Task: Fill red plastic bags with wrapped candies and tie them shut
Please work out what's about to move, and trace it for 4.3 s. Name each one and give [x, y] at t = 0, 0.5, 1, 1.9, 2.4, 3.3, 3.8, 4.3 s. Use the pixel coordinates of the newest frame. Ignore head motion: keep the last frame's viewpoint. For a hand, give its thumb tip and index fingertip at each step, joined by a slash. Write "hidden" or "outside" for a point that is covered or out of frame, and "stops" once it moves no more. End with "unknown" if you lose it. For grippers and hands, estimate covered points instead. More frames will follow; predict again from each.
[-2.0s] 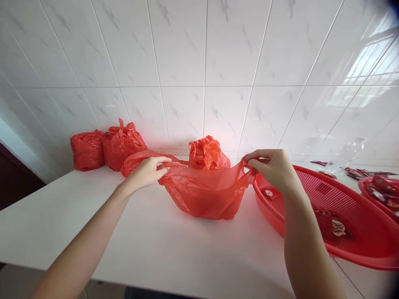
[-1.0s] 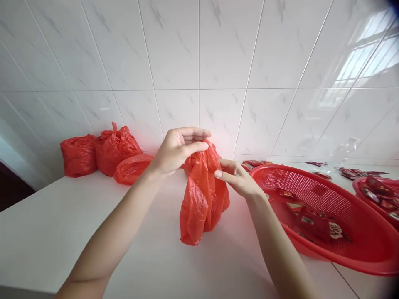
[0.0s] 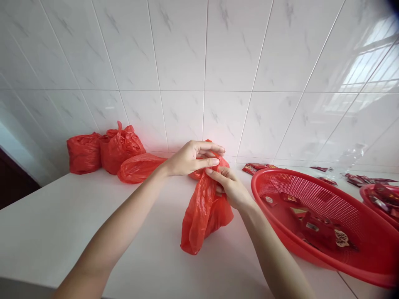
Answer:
red plastic bag with candies: [204, 209] [206, 205] [206, 205] [200, 199] [191, 203] [207, 226] [99, 210] [33, 200]
left hand: [219, 162]/[226, 153] [206, 176]/[206, 174] [202, 172]/[207, 167] [199, 163]/[203, 168] [181, 173]/[179, 176] [206, 200]/[204, 211] unknown
right hand: [208, 170]/[218, 181] [215, 161]/[207, 172] [210, 164]/[204, 174] [211, 175]/[199, 167] [212, 201]/[210, 209] [200, 184]/[201, 198] [215, 186]/[207, 185] [214, 205]/[209, 197]

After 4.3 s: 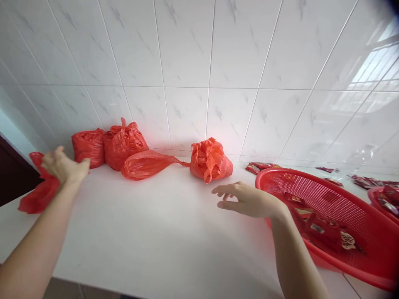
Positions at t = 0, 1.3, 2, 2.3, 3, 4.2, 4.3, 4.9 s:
red plastic bag with candies: [41, 194] [54, 192] [54, 192] [54, 192] [54, 192] hidden hidden hidden
red plastic bag: hidden [215, 144] [226, 161] [225, 168] [224, 184] [221, 179] [219, 184] [207, 202]
left hand: [91, 156]/[70, 145] [193, 158]/[194, 144] [182, 166]/[186, 155] [199, 174]/[204, 170] [198, 194]/[211, 183] [199, 199]/[202, 195] [195, 204]/[205, 187] [189, 214]/[191, 205]
right hand: [219, 203]/[214, 195] [229, 160]/[246, 141] [264, 154]/[269, 142] [258, 161]/[261, 144] [246, 159]/[253, 152] [264, 163]/[263, 152] [261, 167]/[251, 157] [220, 218]/[222, 216]

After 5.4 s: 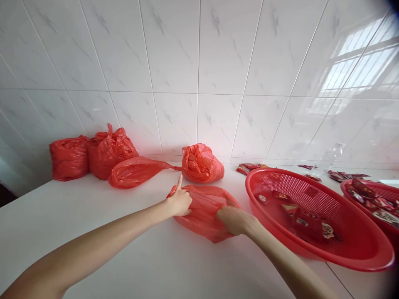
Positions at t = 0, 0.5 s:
left hand: [190, 210]/[184, 211] [177, 221]/[181, 221]
right hand: [231, 229]/[230, 233] [218, 223]/[219, 223]

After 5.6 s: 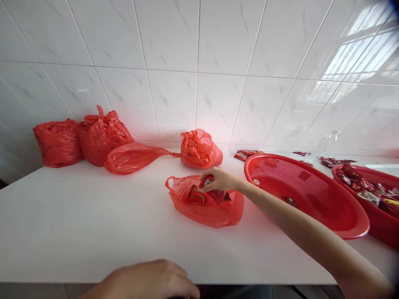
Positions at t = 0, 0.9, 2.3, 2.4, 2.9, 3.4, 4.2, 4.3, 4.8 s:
red plastic bag: [206, 203] [206, 203] [205, 202] [208, 203] [203, 184] [196, 173] [203, 174] [204, 171] [208, 175]
handful of wrapped candies: [203, 194] [210, 203] [212, 206] [210, 203] [204, 198] [194, 189] [206, 189] [207, 189] [213, 189]
dark red candy packet: [216, 194] [257, 162] hidden hidden hidden hidden hidden hidden hidden
left hand: outside [219, 234]/[226, 219] unknown
right hand: [203, 193]/[202, 186] [254, 158]/[253, 148] [229, 206]/[221, 204] [235, 209]/[225, 207] [236, 147]/[234, 144] [221, 142]/[222, 135] [212, 152]/[208, 151] [219, 143]/[211, 144] [232, 133]/[227, 141]

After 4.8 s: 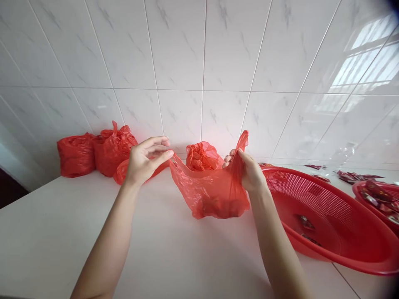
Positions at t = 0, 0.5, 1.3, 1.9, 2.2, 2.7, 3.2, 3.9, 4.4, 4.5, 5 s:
red plastic bag: [213, 191] [216, 192] [205, 195] [195, 191] [200, 192] [204, 211] [201, 208] [205, 202] [206, 203] [203, 203] [202, 199]
left hand: [174, 153]/[169, 139] [187, 184]/[190, 175] [201, 163]/[201, 172] [198, 154]/[202, 160] [195, 156]/[199, 158] [209, 174]/[203, 169] [197, 163]/[192, 173] [200, 190]/[205, 188] [210, 182]/[215, 173] [210, 178]/[215, 173] [206, 165]/[207, 170]
right hand: [237, 148]/[232, 156] [235, 149]/[232, 156] [222, 153]/[218, 166] [210, 163]/[207, 173] [207, 161]/[206, 167] [198, 186]/[204, 186] [197, 171]/[209, 187] [205, 166]/[205, 174] [209, 169]/[219, 179] [212, 168]/[219, 177] [211, 181]/[207, 180]

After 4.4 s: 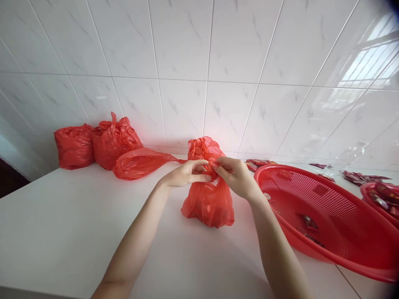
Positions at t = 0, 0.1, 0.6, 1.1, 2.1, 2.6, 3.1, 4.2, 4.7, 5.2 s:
red plastic bag: [209, 201] [205, 201] [204, 196] [202, 196] [209, 202] [219, 196] [199, 179] [204, 186] [203, 186] [214, 196]
left hand: [214, 180]/[219, 170] [214, 176]/[218, 170] [209, 161]/[210, 166] [198, 156]/[195, 161] [207, 154]/[209, 157] [225, 171]/[226, 179] [195, 147]/[198, 158] [211, 157]/[209, 171] [212, 159]/[208, 172] [205, 157]/[193, 168]
right hand: [213, 165]/[223, 176] [216, 164]/[223, 175] [214, 179]/[210, 178] unknown

